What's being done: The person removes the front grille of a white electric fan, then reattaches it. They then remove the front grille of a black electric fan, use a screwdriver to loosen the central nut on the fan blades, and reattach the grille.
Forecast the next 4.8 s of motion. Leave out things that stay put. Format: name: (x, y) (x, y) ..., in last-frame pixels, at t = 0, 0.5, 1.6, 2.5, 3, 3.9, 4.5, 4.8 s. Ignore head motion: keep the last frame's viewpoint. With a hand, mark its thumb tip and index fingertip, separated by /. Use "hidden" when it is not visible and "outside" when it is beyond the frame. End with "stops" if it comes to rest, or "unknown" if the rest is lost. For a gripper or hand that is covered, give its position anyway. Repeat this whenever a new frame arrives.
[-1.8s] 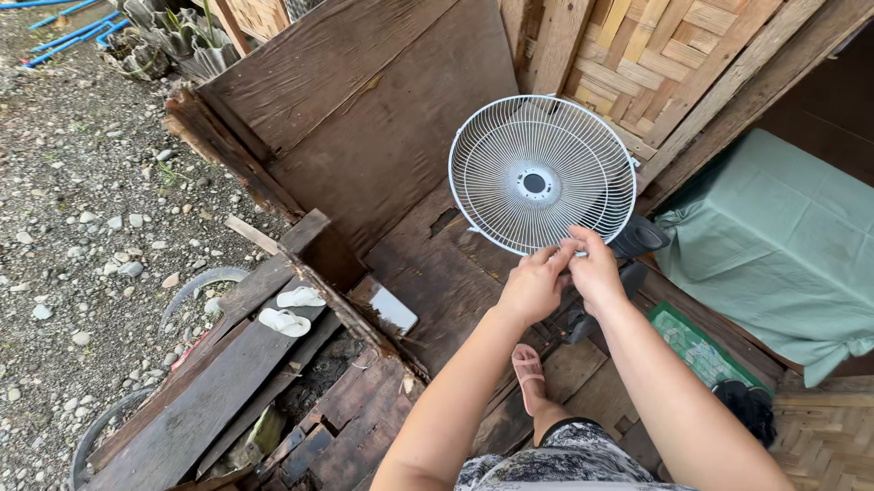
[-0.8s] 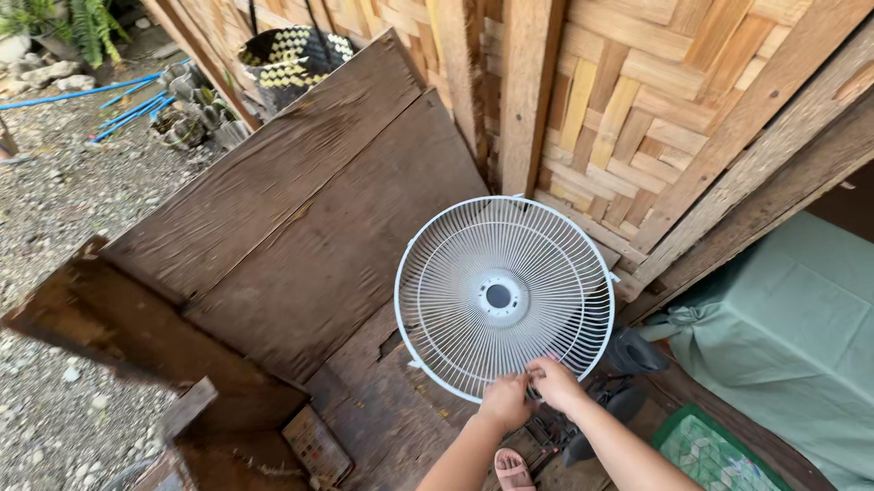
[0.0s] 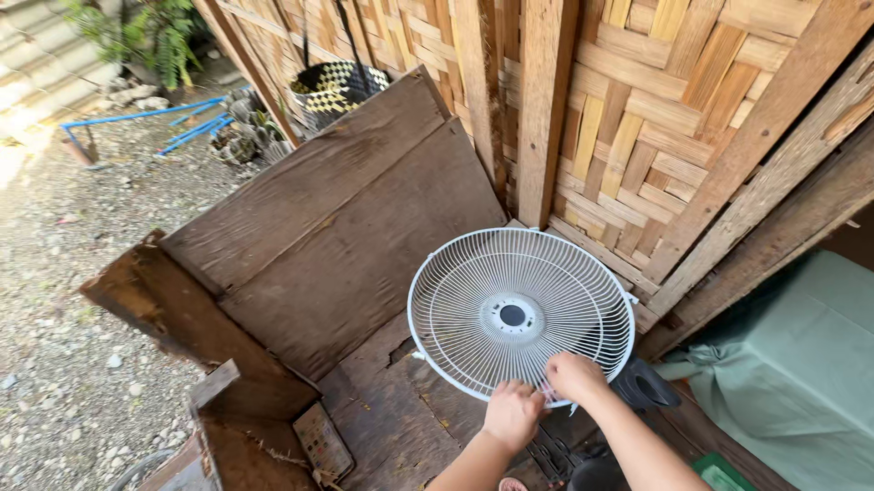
white wire fan grille with dark hub: (513, 315) (532, 308) (606, 293) (594, 311) (586, 318) (578, 416) (524, 344) (498, 344)
left hand: (546, 414)/(537, 407) (481, 272)/(474, 281) (415, 315)/(403, 280) (381, 313)/(398, 325) (371, 355)/(397, 363) (409, 299)/(404, 284) (327, 228)/(323, 208) (494, 144)/(467, 117)
right hand: (551, 370)/(549, 374) (596, 299)/(628, 272) (674, 353)/(641, 361) (675, 365)/(641, 379) (693, 355)/(672, 381) (700, 390)/(692, 424) (709, 300)/(683, 335) (718, 274)/(687, 297)

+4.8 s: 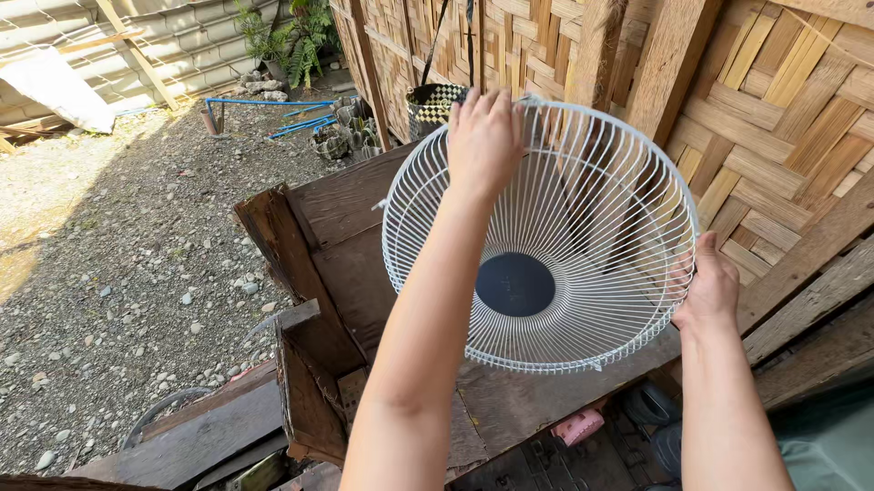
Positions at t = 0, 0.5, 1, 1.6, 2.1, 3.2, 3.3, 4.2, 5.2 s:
white wire fan grille with dark hub: (518, 277) (533, 297) (526, 309) (542, 347) (300, 360) hidden hidden hidden hidden
left hand: (518, 103)/(503, 88) (469, 186)/(466, 181) (451, 189)/(426, 173) (405, 279)/(417, 298) outside unknown
right hand: (718, 235)/(692, 257) (662, 209)/(651, 231) (620, 205)/(635, 242) (661, 281)/(670, 272) (427, 316)/(404, 332) unknown

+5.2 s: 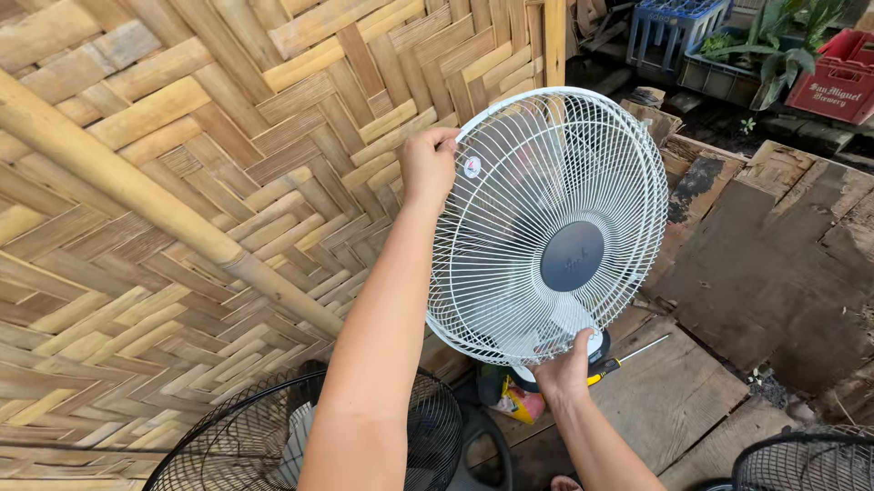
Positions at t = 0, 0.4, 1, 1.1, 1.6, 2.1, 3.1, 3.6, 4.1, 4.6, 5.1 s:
left hand: (454, 140)/(460, 131) (457, 127)/(464, 122) (460, 130)/(466, 122) (461, 130)/(466, 121) (455, 141)/(463, 120) (431, 300)/(425, 291) (438, 273)/(430, 265) (434, 261)/(428, 251) (428, 257)/(428, 250) (428, 254)/(426, 241) (422, 250)/(428, 248)
right hand: (591, 325)/(558, 314) (589, 321)/(558, 320) (591, 321)/(563, 330) (590, 323)/(565, 331) (582, 330)/(562, 333) (646, 271)/(617, 265) (672, 284)/(632, 280) (665, 288)/(633, 289) (681, 297)/(664, 294) (730, 202)/(702, 199) (723, 210)/(707, 208)

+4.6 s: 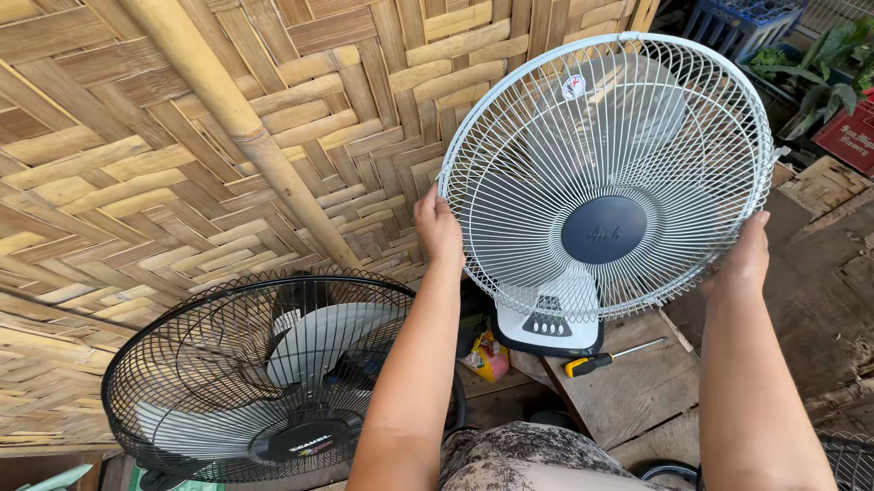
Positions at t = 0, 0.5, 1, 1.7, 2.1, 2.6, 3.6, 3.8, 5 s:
left hand: (439, 198)/(440, 184) (434, 192)/(439, 191) (469, 186)/(430, 184) (471, 181)/(436, 182) (469, 184)/(444, 186) (466, 178)/(435, 168) (579, 81)/(562, 54) (578, 80)/(562, 53) (565, 115)/(554, 69)
right hand: (768, 214)/(736, 205) (758, 221)/(738, 216) (749, 213)/(716, 209) (762, 225)/(732, 229) (767, 230)/(730, 223) (752, 217)/(780, 222) (653, 67)/(628, 48) (654, 68)/(628, 47) (623, 61)/(621, 35)

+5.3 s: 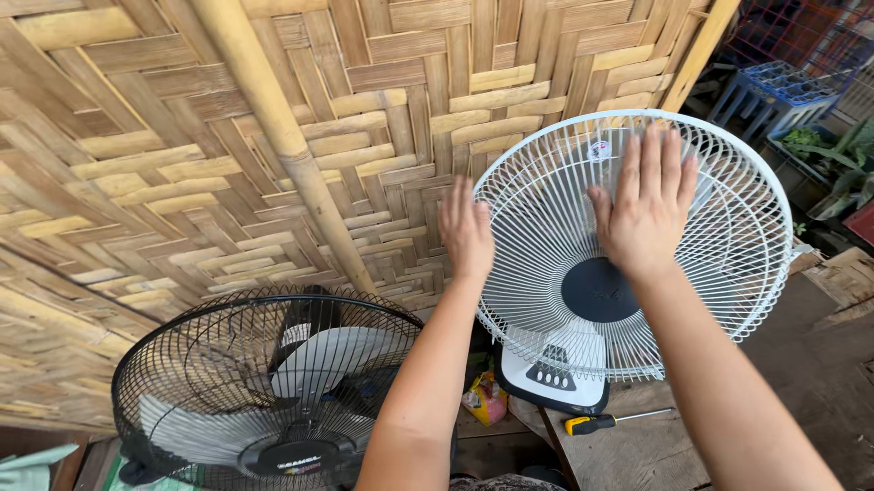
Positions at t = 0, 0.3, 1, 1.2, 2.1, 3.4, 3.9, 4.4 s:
white wire fan grille with dark hub: (602, 284) (613, 278) (603, 265) (605, 268) (604, 274) (601, 276) (600, 273) (587, 276)
left hand: (485, 198)/(469, 174) (459, 210)/(456, 193) (463, 211)/(450, 191) (462, 212)/(451, 194) (461, 218)/(448, 202) (477, 203)/(457, 195) (454, 208)/(462, 211) (466, 196)/(456, 186)
right hand: (592, 187)/(634, 139) (535, 263)/(561, 215) (500, 316)/(503, 260) (501, 318)/(504, 260) (781, 300)/(788, 309) (767, 329)/(731, 314) (768, 323)/(734, 308) (751, 327)/(719, 314)

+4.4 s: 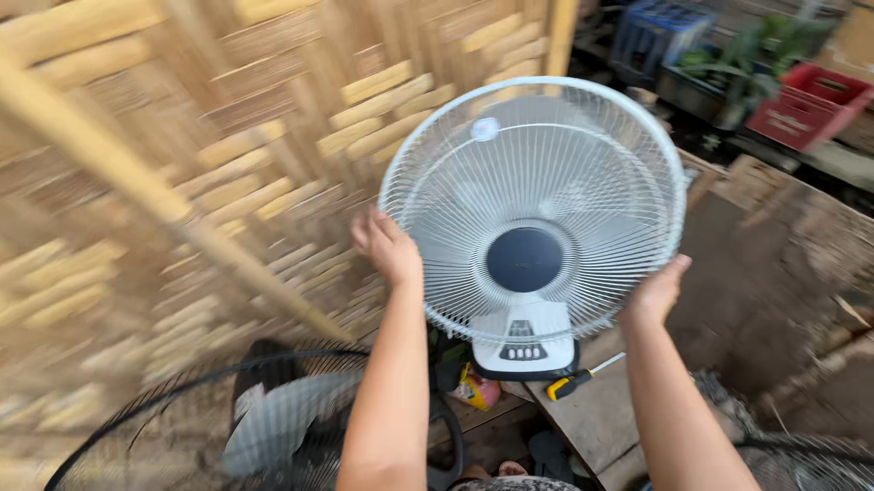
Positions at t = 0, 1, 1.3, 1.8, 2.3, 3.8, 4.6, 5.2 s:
white wire fan grille with dark hub: (524, 254) (492, 228) (491, 231) (489, 232) (487, 231) (484, 241) (487, 251) (513, 246)
left hand: (381, 209)/(368, 200) (658, 134)/(651, 130) (655, 137)/(649, 129) (654, 134)/(648, 127) (658, 135)/(651, 128) (662, 147)/(644, 145) (664, 161)/(643, 145) (607, 349)/(608, 351)
right hand: (687, 259)/(659, 251) (621, 188)/(681, 153) (624, 190)/(679, 146) (623, 188)/(668, 146) (620, 198)/(667, 150) (626, 204)/(662, 185) (633, 208)/(662, 196) (619, 306)/(599, 311)

